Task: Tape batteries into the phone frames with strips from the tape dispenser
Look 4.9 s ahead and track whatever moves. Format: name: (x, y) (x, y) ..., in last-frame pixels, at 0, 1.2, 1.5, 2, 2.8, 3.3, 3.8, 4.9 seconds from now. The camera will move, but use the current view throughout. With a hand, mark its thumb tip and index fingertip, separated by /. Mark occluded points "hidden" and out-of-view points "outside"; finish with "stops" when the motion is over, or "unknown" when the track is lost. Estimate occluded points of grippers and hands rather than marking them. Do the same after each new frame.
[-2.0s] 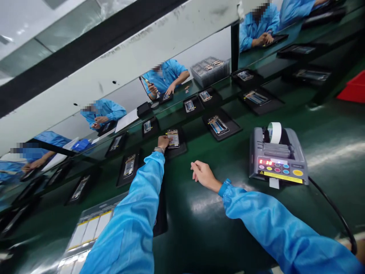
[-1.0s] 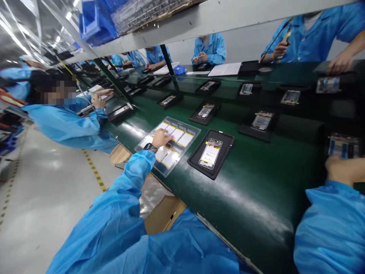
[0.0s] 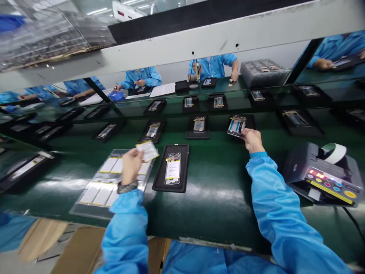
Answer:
open phone frame: (237, 126) (213, 160) (221, 165) (217, 169) (216, 171) (217, 173) (216, 172) (214, 175)
white battery with yellow edges: (147, 151) (212, 163) (220, 169) (217, 175) (216, 177) (217, 180) (216, 179) (214, 180)
left hand: (146, 150)/(148, 151) (210, 161)/(207, 161) (219, 168)/(214, 170) (218, 166)/(216, 172) (218, 166)/(217, 170) (219, 167)/(218, 173) (219, 168)/(216, 173) (217, 163)/(217, 170)
right hand: (240, 132)/(242, 129) (218, 168)/(219, 163) (223, 161)/(225, 160) (220, 163)/(221, 165) (219, 166)/(219, 167) (220, 167)/(222, 170) (219, 168)/(223, 171) (227, 172)/(226, 164)

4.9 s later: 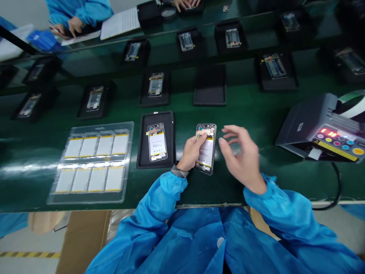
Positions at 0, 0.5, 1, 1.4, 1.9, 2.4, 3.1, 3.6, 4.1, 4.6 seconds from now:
open phone frame: (205, 148) (203, 145) (200, 142) (207, 141) (209, 137) (212, 138) (211, 138) (212, 138) (207, 136) (194, 128)
white battery with yellow edges: (205, 151) (203, 148) (200, 145) (208, 143) (209, 140) (212, 141) (211, 140) (211, 140) (208, 138) (195, 130)
small white tape strip: (315, 154) (315, 154) (315, 154) (315, 154) (314, 156) (219, 151) (216, 148) (218, 152) (214, 149) hidden

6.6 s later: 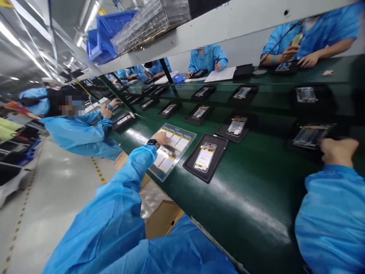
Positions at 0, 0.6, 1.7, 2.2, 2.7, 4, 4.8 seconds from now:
open phone frame: hidden (298, 132) (250, 168) (248, 175) (247, 177) (247, 179) (253, 188)
white battery with yellow edges: hidden (171, 127) (247, 173) (244, 182) (244, 185) (243, 186) (243, 190)
left hand: (173, 138)/(169, 136) (174, 126)/(174, 127) (245, 170)/(242, 165) (252, 173)/(248, 179) (251, 176)/(245, 181) (251, 176)/(248, 179) (255, 179)/(253, 184)

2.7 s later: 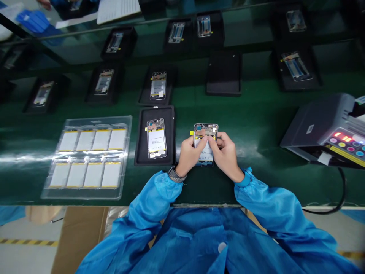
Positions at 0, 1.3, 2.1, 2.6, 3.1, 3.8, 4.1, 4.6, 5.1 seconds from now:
small white tape strip: (325, 158) (325, 158) (325, 158) (325, 158) (321, 158) (228, 161) (214, 156) stops
left hand: (208, 137)/(204, 144) (208, 138)/(206, 141) (212, 139)/(212, 143) (208, 136)/(206, 138) (214, 150)/(213, 139) (213, 148)/(212, 137) (212, 147)/(210, 136) stops
right hand: (208, 138)/(210, 138) (210, 139)/(215, 146) (224, 150)/(220, 143) (332, 159)/(325, 165) (324, 159)/(324, 164) (229, 163)/(232, 166) (214, 158)/(218, 163) (214, 158)/(218, 162) (219, 153)/(224, 155)

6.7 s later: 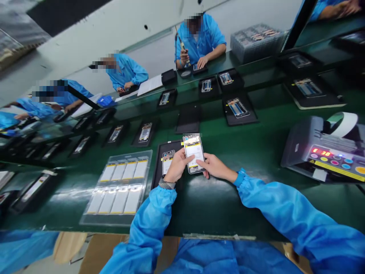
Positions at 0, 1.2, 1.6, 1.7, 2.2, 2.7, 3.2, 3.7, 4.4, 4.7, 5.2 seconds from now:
open phone frame: (194, 153) (176, 121) stops
open phone frame: (237, 108) (231, 108) (228, 115) (227, 115) (222, 110) (189, 147) (196, 160) (196, 162) (202, 169) stops
white battery with yellow edges: (194, 155) (175, 123) stops
white battery with yellow edges: hidden hidden hidden hidden hidden (174, 155) (198, 158) (200, 161) (205, 172) stops
left hand: (198, 156)/(196, 148) (175, 122)/(171, 123) (117, 165)/(115, 165) (115, 173)/(113, 174) (113, 164)/(109, 170) (169, 156)/(170, 153) (195, 158)/(193, 154) (197, 161)/(195, 155) (206, 163)/(206, 164) stops
right hand: (195, 162)/(197, 163) (230, 118)/(241, 109) (226, 114)/(241, 110) (227, 112)/(235, 112) (229, 111)/(231, 107) (199, 151)/(203, 142) (203, 166)/(207, 157) (205, 166)/(208, 158) (207, 162)/(210, 166) stops

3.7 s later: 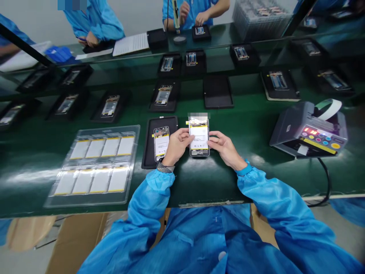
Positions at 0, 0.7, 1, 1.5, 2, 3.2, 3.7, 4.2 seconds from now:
open phone frame: (199, 136) (203, 142) (204, 143) (203, 143) (204, 145) (210, 146) (206, 145) (205, 144)
white battery with yellow edges: (199, 137) (203, 149) (204, 150) (203, 151) (204, 153) (206, 150) (205, 149) (206, 147)
small white tape strip: (303, 150) (303, 150) (303, 150) (303, 150) (303, 150) (303, 150) (303, 153) (215, 155)
left hand: (197, 137)/(192, 132) (205, 140)/(203, 141) (206, 141)/(203, 144) (206, 140)/(203, 143) (206, 142)/(203, 144) (211, 145)/(206, 141) (209, 144)/(206, 141) (211, 149)/(205, 139)
right hand: (207, 141)/(208, 134) (207, 138)/(208, 143) (206, 139)/(207, 144) (206, 140)/(206, 144) (206, 142)/(211, 148) (308, 149)/(306, 154) (303, 153)/(305, 157) (214, 156)/(217, 160)

